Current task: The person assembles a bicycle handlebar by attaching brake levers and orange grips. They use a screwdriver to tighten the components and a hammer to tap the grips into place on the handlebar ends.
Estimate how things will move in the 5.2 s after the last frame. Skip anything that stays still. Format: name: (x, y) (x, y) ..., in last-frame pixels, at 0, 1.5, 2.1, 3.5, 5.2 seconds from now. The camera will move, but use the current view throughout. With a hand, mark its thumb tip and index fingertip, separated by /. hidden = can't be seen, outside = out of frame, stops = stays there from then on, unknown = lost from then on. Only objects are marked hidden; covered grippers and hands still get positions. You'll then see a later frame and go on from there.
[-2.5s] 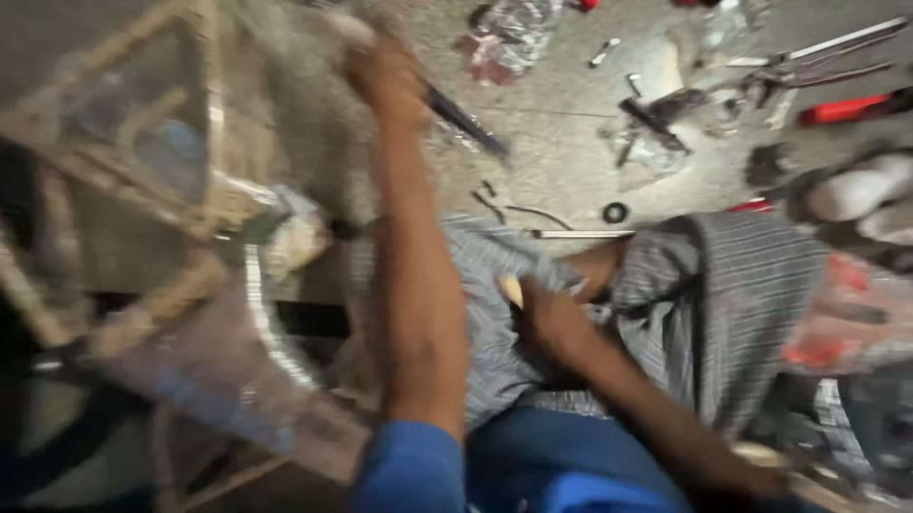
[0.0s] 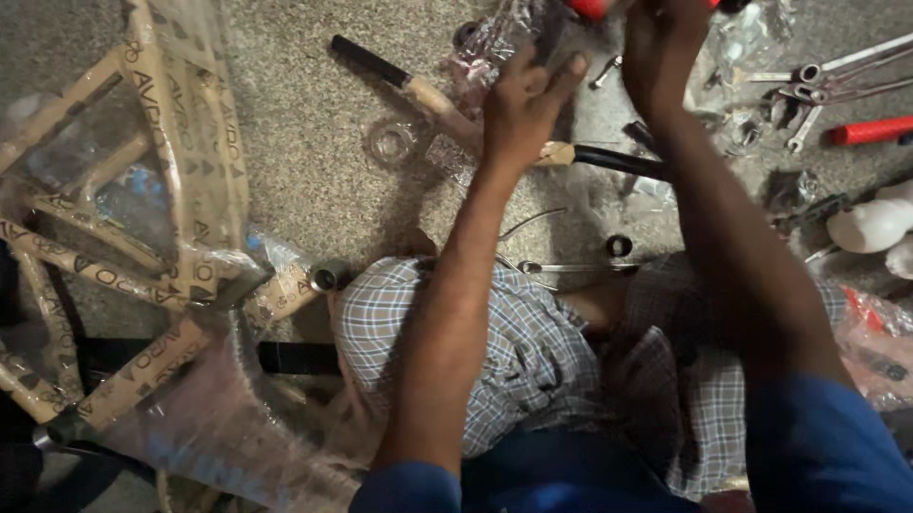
black brake lever with shifter: hidden hidden (698, 156) (627, 140) (589, 232)
black brake lever: hidden hidden (684, 168) (631, 189) (612, 276)
clear plastic bag: (649, 36) (629, 175) (691, 166) (613, 167) hidden
left hand: (569, 76)/(532, 53) (605, 147)/(600, 146) (579, 191)/(543, 188) (532, 129)/(523, 126) (599, 213)/(590, 186)
right hand: (626, 43)/(623, 39) (601, 175)/(617, 148) (736, 127)/(729, 125) (659, 161)/(662, 134) (901, 297)/outside

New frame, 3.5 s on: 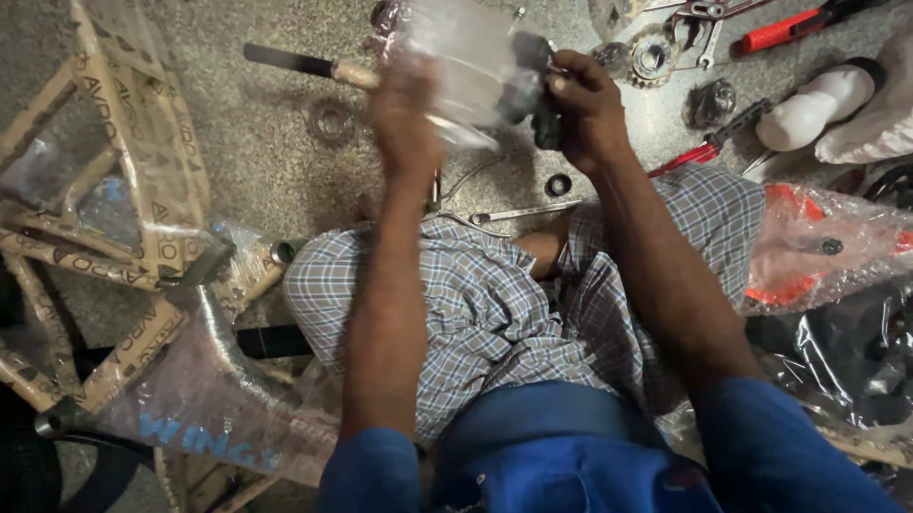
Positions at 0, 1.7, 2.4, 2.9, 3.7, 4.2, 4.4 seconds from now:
black brake lever with shifter: (531, 71) (505, 160) (510, 156) (531, 152) (616, 162) (605, 124) (589, 128)
black brake lever: (534, 111) (511, 180) (492, 171) (510, 159) (323, 79) (552, 188) (552, 188)
left hand: (423, 68)/(420, 69) (509, 139)/(495, 115) (504, 131)/(488, 107) (507, 113)/(476, 113) (300, 64)/(314, 79) (514, 130)/(502, 125) (419, 97)/(395, 90)
right hand: (562, 83)/(564, 60) (827, 173)/(845, 156) (503, 170)/(502, 148) (563, 135)/(533, 117) (585, 186)/(595, 191) (587, 156)/(593, 109) (565, 160)/(589, 110)

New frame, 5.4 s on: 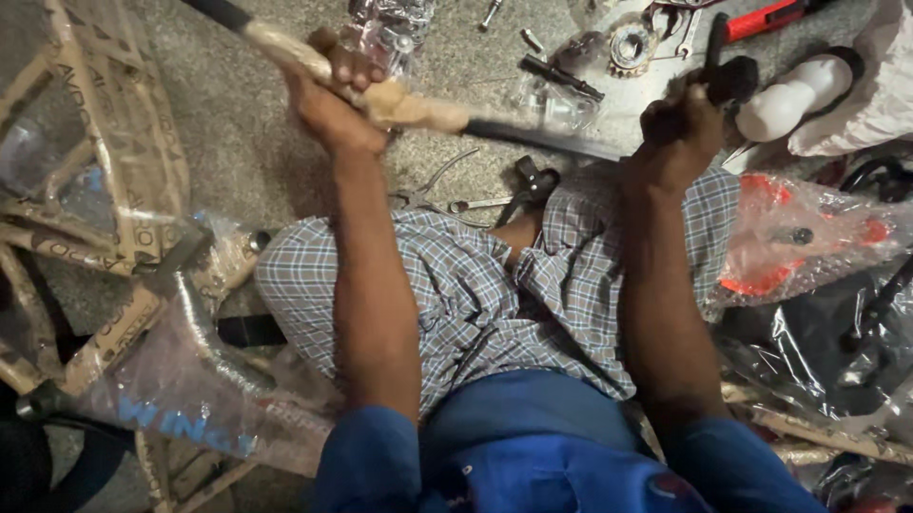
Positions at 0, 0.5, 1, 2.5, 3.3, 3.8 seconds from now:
paper-wrapped black handlebar: (388, 104) (392, 123) (387, 128) (410, 192) (410, 194) (397, 182)
black brake lever with shifter: (720, 78) (621, 75) (565, 102) (685, 87) (729, 99) (631, 113)
left hand: (277, 60)/(334, 50) (343, 4)/(373, 23) (432, 18)/(420, 19) (521, 157)/(524, 142) (551, 178)/(546, 161) (539, 159)/(543, 139)
right hand: (688, 95)/(691, 82) (618, 111)/(603, 102) (541, 140)/(559, 128) (719, 116)/(671, 100) (678, 132)/(653, 128) (572, 150)/(589, 149)

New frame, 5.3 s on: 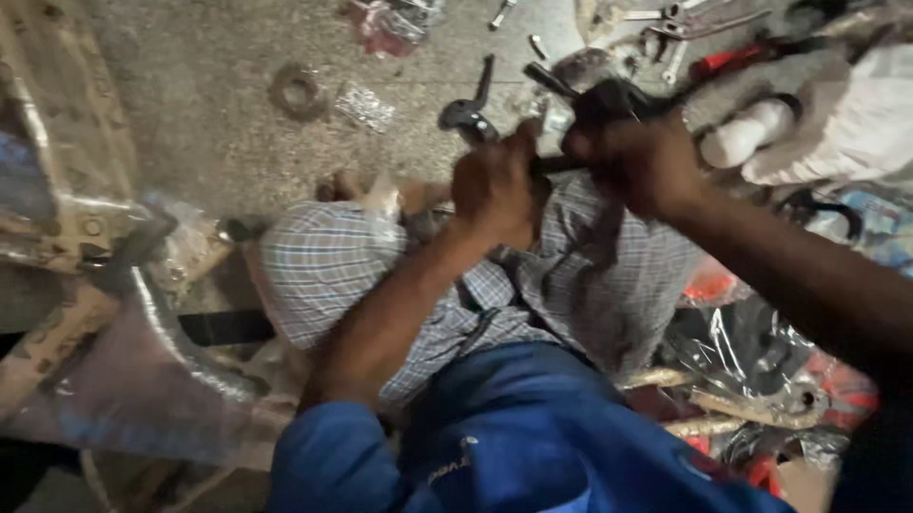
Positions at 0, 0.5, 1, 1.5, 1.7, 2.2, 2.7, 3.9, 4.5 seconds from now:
paper-wrapped black handlebar: (417, 197) (354, 204) (369, 135) (392, 147) (410, 151) (415, 152) (402, 147) (389, 162) (386, 152)
black brake lever with shifter: (616, 104) (509, 70) (574, 36) (622, 59) (614, 57) (608, 70) (600, 69) (592, 95) (598, 78)
red screwdriver: hidden hidden (630, 142) (724, 287) (732, 280) (714, 263) (698, 252) (701, 259) (689, 255)
left hand: (531, 176)/(533, 128) (476, 106)/(461, 90) (507, 74)/(507, 17) (625, 102)/(600, 37) (633, 89)/(636, 36) (605, 87)/(619, 36) (600, 85)/(607, 31) (593, 100)/(601, 60) (597, 100)/(604, 54)
right hand: (571, 141)/(571, 130) (604, 140)/(608, 145) (614, 130)/(634, 110) (681, 271)/(687, 223) (659, 282)/(673, 243) (634, 281)/(650, 241) (635, 274)/(639, 236) (634, 261)/(652, 239) (653, 265)/(648, 239)

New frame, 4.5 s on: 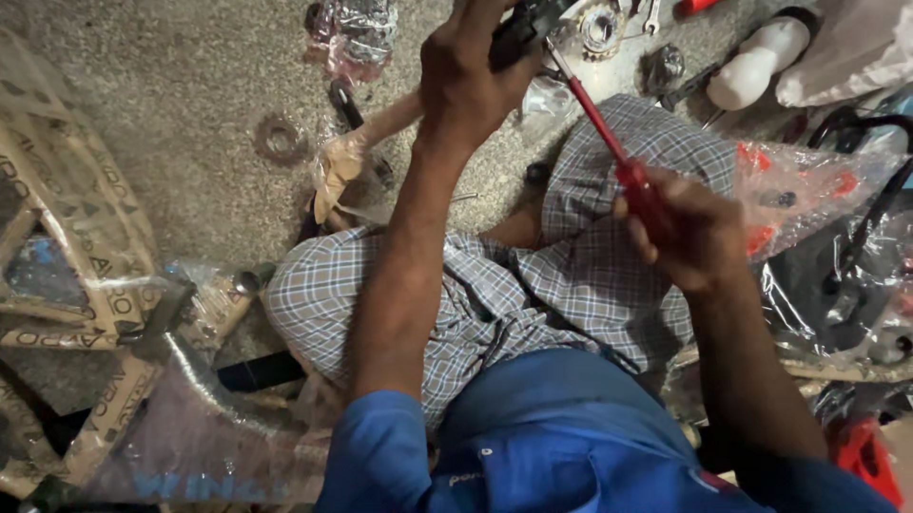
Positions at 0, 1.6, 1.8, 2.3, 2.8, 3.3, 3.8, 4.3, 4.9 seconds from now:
paper-wrapped black handlebar: (344, 154) (326, 194) (343, 224) (375, 144) (364, 141) (353, 138) (325, 127) (315, 140) (312, 145)
black brake lever with shifter: (528, 24) hidden (468, 63) (592, 96) (568, 67) (545, 38) (525, 18) (506, 2) outside
red screwdriver: (625, 165) (544, 248) stops
small hammer: hidden hidden hidden hidden hidden (433, 210) (452, 192) (671, 154) (581, 105)
left hand: (536, 47)/outside (433, 43)/(403, 42) (479, 78)/(446, 61) (511, 116)/(517, 104) unknown
right hand: (644, 200)/(635, 176) (438, 237)/(427, 221) (442, 234)/(429, 214) (452, 199)/(450, 187) (444, 222)/(434, 202) (439, 222)/(444, 207) (439, 218)/(444, 196) (620, 200)/(634, 151) (613, 119)/(617, 39)

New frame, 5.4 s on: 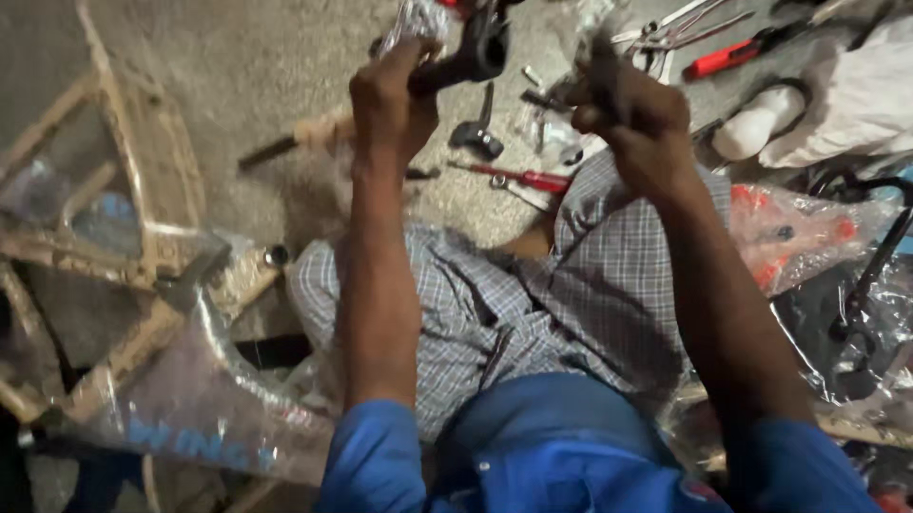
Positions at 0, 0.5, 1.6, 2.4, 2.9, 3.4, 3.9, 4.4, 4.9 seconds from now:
paper-wrapped black handlebar: (342, 128) (345, 128) (377, 137) (388, 137) (372, 145) (386, 144) (402, 150) (408, 158) (407, 197)
black brake lever with shifter: (485, 26) (472, 51) (478, 67) (503, 78) (459, 65) (468, 68) (493, 82) (493, 86) (481, 132)
small hammer: (602, 71) (510, 89) (516, 124) (566, 136) (534, 140) hidden hidden hidden hidden
orange handlebar grip: hidden outside hidden hidden hidden (547, 1) (549, 34) (568, 71) (574, 202)
left hand: (427, 67)/(437, 50) (442, 81)/(449, 65) (461, 108)/(456, 94) (463, 111)/(449, 116) (458, 103)/(436, 108) (467, 109)/(458, 96) (479, 113)/(479, 108) (489, 121)/(480, 108) (471, 168)/(465, 156)
right hand: (575, 131)/(576, 92) (541, 93)/(558, 94) (495, 156)/(517, 144) (566, 110)/(578, 105) (515, 181)/(532, 180) (562, 12)/outside (551, 20)/(557, 6) (560, 68)/(568, 45) (567, 203)/(558, 143)

